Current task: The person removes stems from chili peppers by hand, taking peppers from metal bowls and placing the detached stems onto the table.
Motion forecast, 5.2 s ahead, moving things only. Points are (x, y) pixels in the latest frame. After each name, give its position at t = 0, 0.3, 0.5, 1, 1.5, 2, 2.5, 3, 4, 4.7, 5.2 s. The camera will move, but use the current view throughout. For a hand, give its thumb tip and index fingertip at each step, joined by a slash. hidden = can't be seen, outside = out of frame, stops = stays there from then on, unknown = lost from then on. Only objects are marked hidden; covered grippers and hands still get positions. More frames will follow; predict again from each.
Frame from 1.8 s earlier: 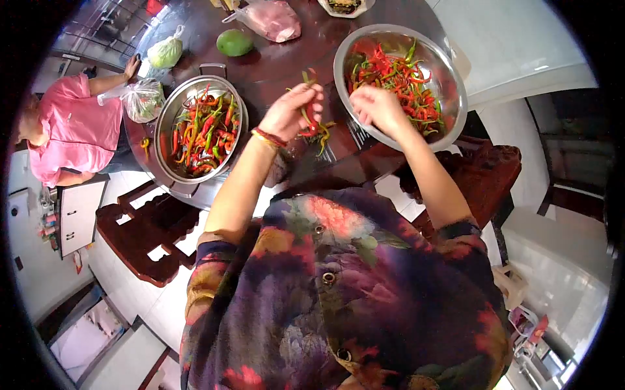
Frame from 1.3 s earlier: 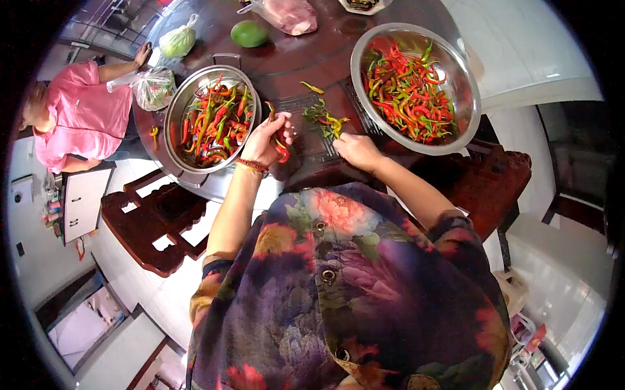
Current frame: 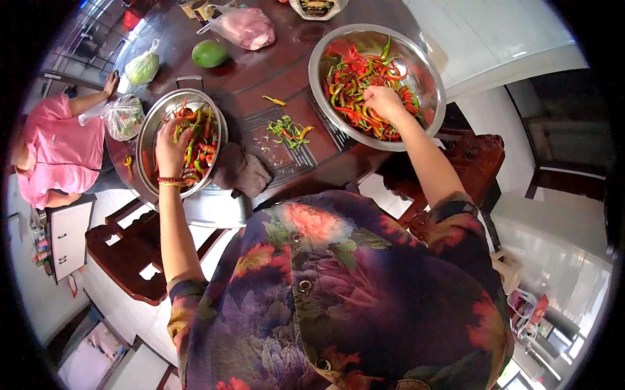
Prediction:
yellow-green chili pepper: hidden hidden (351, 81) (308, 102) (295, 112) (294, 128) (219, 148) (183, 153) hidden hidden hidden
left hand: (186, 130)/(179, 119) (244, 126)/(245, 122) (288, 115)/(293, 110) (294, 110)/(301, 106) (291, 126)/(292, 122) (287, 143)/(286, 138) (211, 147)/(237, 145) (176, 157)/(178, 148) (133, 177)/(131, 175) (175, 147)/(176, 140) (228, 141)/(234, 135)
right hand: (365, 103)/(368, 100) (372, 89)/(374, 87) (369, 72)/(368, 73) (310, 105)/(307, 92) (296, 117)/(291, 106) (296, 131)/(293, 122) (290, 128)/(283, 130) (301, 135)/(295, 129) (378, 106)/(380, 98) (351, 90)/(351, 81) (358, 61)/(361, 65)

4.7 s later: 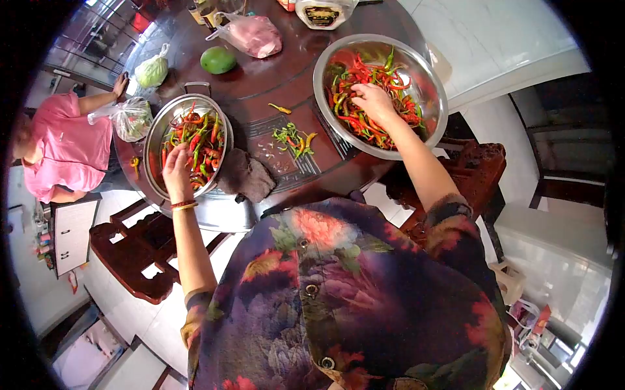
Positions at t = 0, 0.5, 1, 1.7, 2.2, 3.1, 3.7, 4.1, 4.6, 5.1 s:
thin green chili pepper: hidden (341, 73) (267, 101) (172, 141) hidden hidden hidden hidden hidden hidden
small red chili pepper: hidden hidden hidden hidden (391, 93) (288, 151) hidden hidden hidden hidden
long orange-red chili pepper: hidden hidden hidden hidden hidden hidden hidden hidden (395, 110) (402, 123)
left hand: (181, 151)/(183, 143) (233, 146)/(240, 141) (275, 119)/(282, 118) (172, 150)/(166, 143) (247, 132)/(253, 128) (284, 138)/(293, 138) (175, 150)/(157, 132) (199, 143)/(195, 132) (293, 138)/(295, 133) (312, 131)/(315, 129)
right hand: (354, 99)/(355, 90) (360, 70)/(364, 75) (311, 138)/(312, 145) (388, 115)/(383, 107) (386, 98)/(389, 102) (294, 160)/(291, 149) (385, 112)/(377, 101) (407, 90)/(404, 84) (394, 83)/(394, 89) (396, 89)/(399, 92)

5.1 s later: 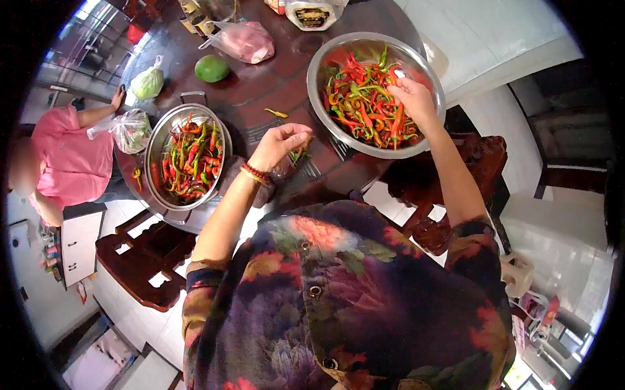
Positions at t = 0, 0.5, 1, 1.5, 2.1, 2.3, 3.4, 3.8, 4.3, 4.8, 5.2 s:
long orange-red chili pepper: (397, 121) (356, 139) (328, 156) (318, 174) (326, 167) (288, 149) (166, 163) hidden hidden hidden hidden
curved red-orange chili pepper: (394, 75) (337, 86) (265, 115) (254, 122) (166, 152) hidden hidden hidden hidden hidden hidden
plump red chili pepper with green stem: hidden hidden hidden hidden hidden hidden hidden hidden (188, 141) (259, 144) (273, 140)
left hand: (306, 135)/(310, 133) (298, 126)/(301, 112) (283, 134)/(282, 136) (264, 127)/(272, 130) (176, 158)/(174, 159) (170, 178)/(166, 177) (168, 167)/(163, 167) (195, 156)/(188, 152) (189, 144)/(191, 140) (264, 148)/(260, 140) (271, 151)/(272, 143)
right hand: (390, 87)/(393, 90) (336, 105)/(339, 103) (294, 129)/(292, 126) (280, 143)/(275, 151) (296, 146)/(294, 133) (291, 132)/(287, 129) (301, 153)/(299, 143) (300, 154)/(299, 149) (278, 149)/(274, 147) (270, 136)/(266, 129) (280, 135)/(275, 131)

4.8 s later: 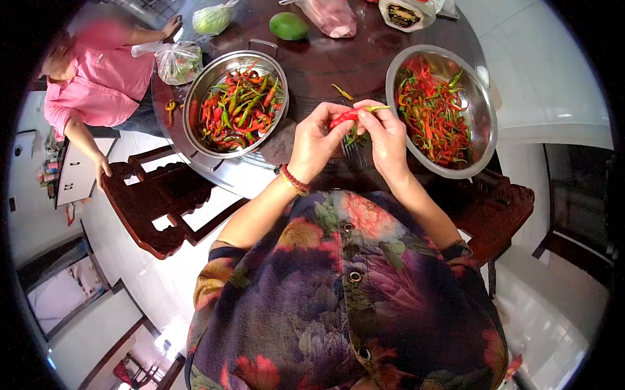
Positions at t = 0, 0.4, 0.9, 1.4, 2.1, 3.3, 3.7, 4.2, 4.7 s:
plump red chili pepper with green stem: (347, 117) (363, 118) (368, 122) (369, 124) (325, 111) hidden hidden hidden hidden
bunch of light green chili peppers: hidden hidden hidden hidden hidden hidden (419, 111) (441, 118) (403, 123)
left hand: (352, 123)/(349, 113) (356, 129)/(357, 121) (361, 133)/(364, 128) (362, 134)/(367, 132) (310, 124)/(316, 121) (181, 113)/(181, 108) (248, 108)/(249, 102) (359, 123)/(362, 120) (402, 119)/(406, 120)
right hand: (362, 114)/(359, 105) (375, 118)/(369, 111) (374, 124)/(370, 115) (375, 126)/(372, 121) (362, 122)/(353, 116) (446, 133)/(447, 129) (418, 122)/(419, 104) (459, 109)/(452, 103) (449, 121)/(436, 108)

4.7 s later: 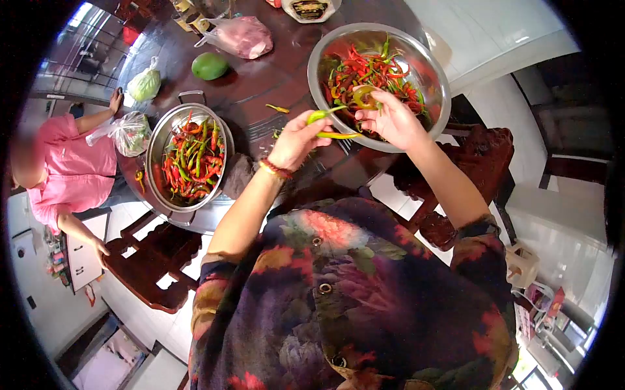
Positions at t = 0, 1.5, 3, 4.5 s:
tapered orange-red chili pepper: hidden (339, 127) (281, 173) hidden
left hand: (321, 120)/(327, 117) (298, 140)/(301, 127) (287, 177)/(286, 187) (306, 126)/(318, 120)
right hand: (372, 98)/(355, 91) (351, 103)/(343, 110) (283, 168)/(294, 179) (316, 123)/(304, 125)

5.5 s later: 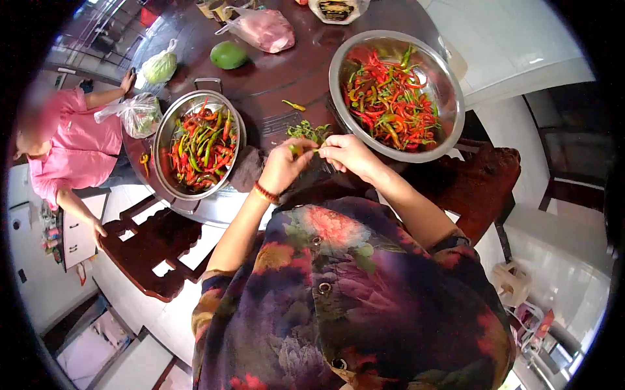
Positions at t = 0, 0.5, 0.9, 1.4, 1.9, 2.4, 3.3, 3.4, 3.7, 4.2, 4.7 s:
bunch of curled orange and red chili peppers: (296, 150) (278, 179) hidden hidden hidden hidden hidden hidden hidden hidden hidden
small orange chili pepper: hidden hidden hidden hidden (382, 92) (276, 123) hidden hidden hidden hidden hidden
bunch of red and orange chili peppers: hidden hidden hidden hidden hidden hidden hidden hidden (376, 91) (344, 122) (329, 134)
left hand: (311, 151)/(312, 145) (303, 195)/(297, 207) (203, 142)/(200, 135) (202, 144)/(189, 127) (249, 143)/(252, 137) (286, 127)/(285, 126) (220, 140)/(214, 131) (225, 141)/(222, 132) (239, 142)/(241, 136) (335, 116)/(343, 112) (325, 124)/(334, 126)
right hand: (320, 151)/(326, 159) (313, 185)/(321, 197) (322, 147)/(318, 140) (360, 100)/(352, 91) (388, 94)/(381, 95) (360, 114)/(363, 121) (357, 94)/(364, 84) (361, 92)/(366, 79) (372, 83)/(371, 81) (339, 100)/(330, 101) (320, 104)/(315, 107)

